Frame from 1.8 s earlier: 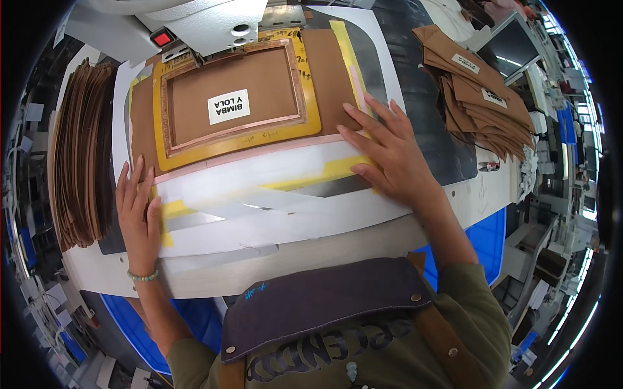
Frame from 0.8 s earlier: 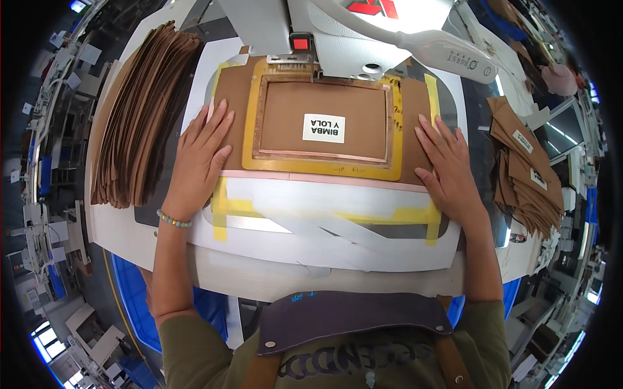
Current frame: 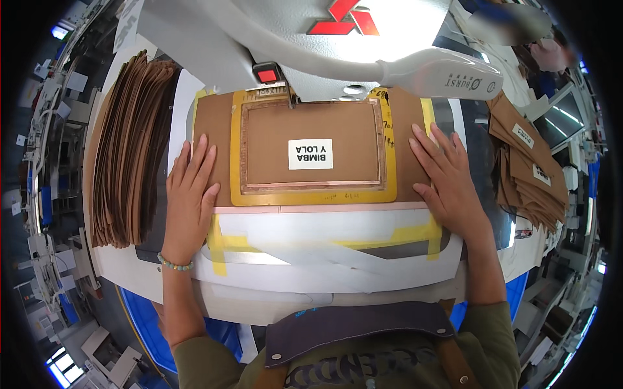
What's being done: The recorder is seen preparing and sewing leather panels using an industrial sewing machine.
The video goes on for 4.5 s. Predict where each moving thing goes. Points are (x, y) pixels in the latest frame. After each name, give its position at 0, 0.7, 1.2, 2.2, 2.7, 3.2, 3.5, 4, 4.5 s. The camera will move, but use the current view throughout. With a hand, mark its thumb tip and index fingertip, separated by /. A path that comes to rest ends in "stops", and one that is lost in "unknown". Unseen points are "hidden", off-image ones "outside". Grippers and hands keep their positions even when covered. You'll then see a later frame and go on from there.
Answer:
small brown leather panel with white BIMBA Y LOLA label: (311, 144) (311, 144) (311, 144) (311, 144) (311, 144) (325, 139) (322, 139) (320, 137) (318, 132)
left hand: (210, 185)/(213, 147) (204, 190)/(204, 154) (205, 190)/(204, 154) (314, 185)/(335, 157) (312, 166)/(324, 151) (331, 166)/(324, 157) (341, 168)/(326, 157) (350, 170)/(364, 155) (364, 171)/(367, 161)
right hand: (419, 185)/(414, 142) (413, 183)/(414, 136) (414, 183)/(416, 137) (429, 171)/(426, 140) stops

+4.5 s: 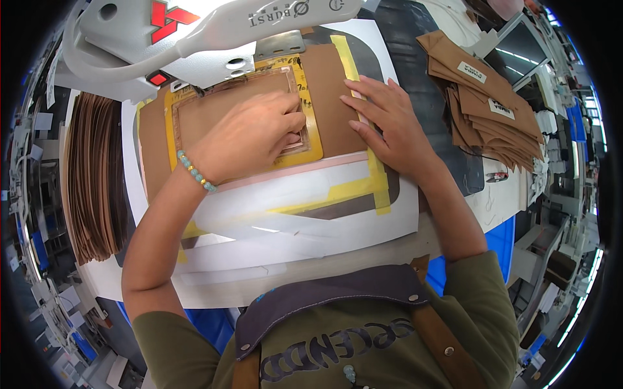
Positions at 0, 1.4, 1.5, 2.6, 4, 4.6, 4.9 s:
small brown leather panel with white BIMBA Y LOLA label: (236, 113) (236, 119) (236, 119) (231, 116) (236, 127) (234, 124) (235, 121)
left hand: (291, 139)/(291, 128) (278, 148)/(278, 123) (277, 145)/(276, 122) (278, 121)/(283, 88) (245, 114)/(246, 102) (244, 120)/(247, 111) (256, 112)/(248, 109)
right hand: (356, 125)/(345, 100) (295, 117)/(288, 114) (294, 114)/(288, 108) (324, 94)/(316, 69) (291, 92)/(276, 80) (277, 95)/(271, 91) (278, 95)/(272, 90)

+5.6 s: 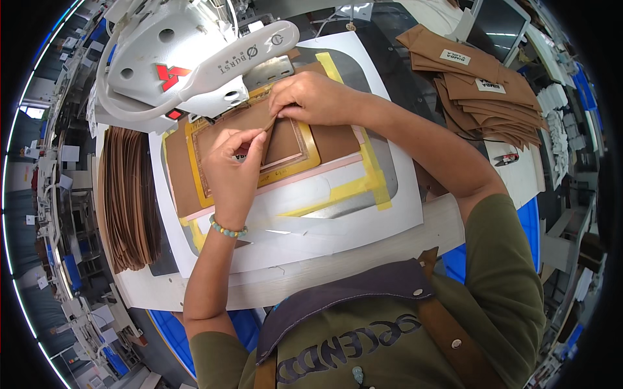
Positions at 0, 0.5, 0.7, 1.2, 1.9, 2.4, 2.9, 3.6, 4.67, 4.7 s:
left hand: (263, 136)/(259, 131) (291, 154)/(290, 147) (290, 156)/(293, 143) (269, 146)/(279, 126) (287, 145)/(288, 110) (269, 159)/(271, 132) (250, 158)/(260, 137) (246, 124)/(246, 111) (249, 140)/(253, 135) (249, 139)/(252, 136)
right hand: (282, 116)/(276, 113) (301, 116)/(289, 113) (320, 121)/(301, 118) (320, 164)/(300, 147) (323, 160)/(304, 138) (329, 134)/(315, 125) (301, 128)/(286, 123) (272, 110)/(258, 99) (263, 124)/(261, 127) (262, 125)/(261, 127)

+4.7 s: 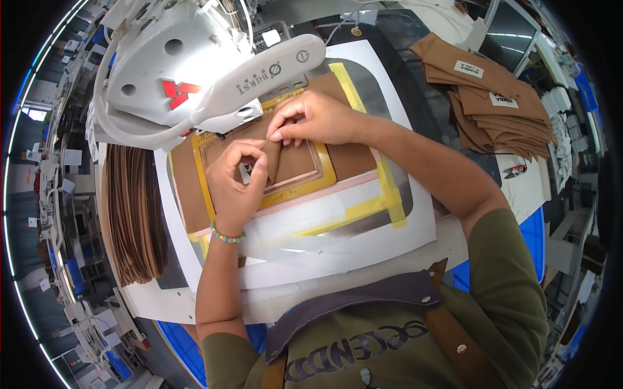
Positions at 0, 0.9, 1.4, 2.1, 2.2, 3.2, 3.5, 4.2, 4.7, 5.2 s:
left hand: (261, 155)/(264, 151) (262, 150)/(264, 146) (268, 159)/(269, 150) (302, 171)/(304, 157) (283, 167)/(283, 152) (276, 168)/(272, 136) (271, 170)/(265, 138) (237, 173)/(223, 152) (239, 175)/(218, 153) (191, 192)/(183, 168)
right hand: (275, 140)/(272, 141) (273, 145)/(267, 142) (285, 130)/(277, 126) (327, 105)/(316, 103) (335, 115)/(324, 109) (290, 109)/(305, 108) (291, 108)/(306, 106) (306, 130)/(297, 123) (314, 138)/(297, 121) (301, 156)/(285, 146)

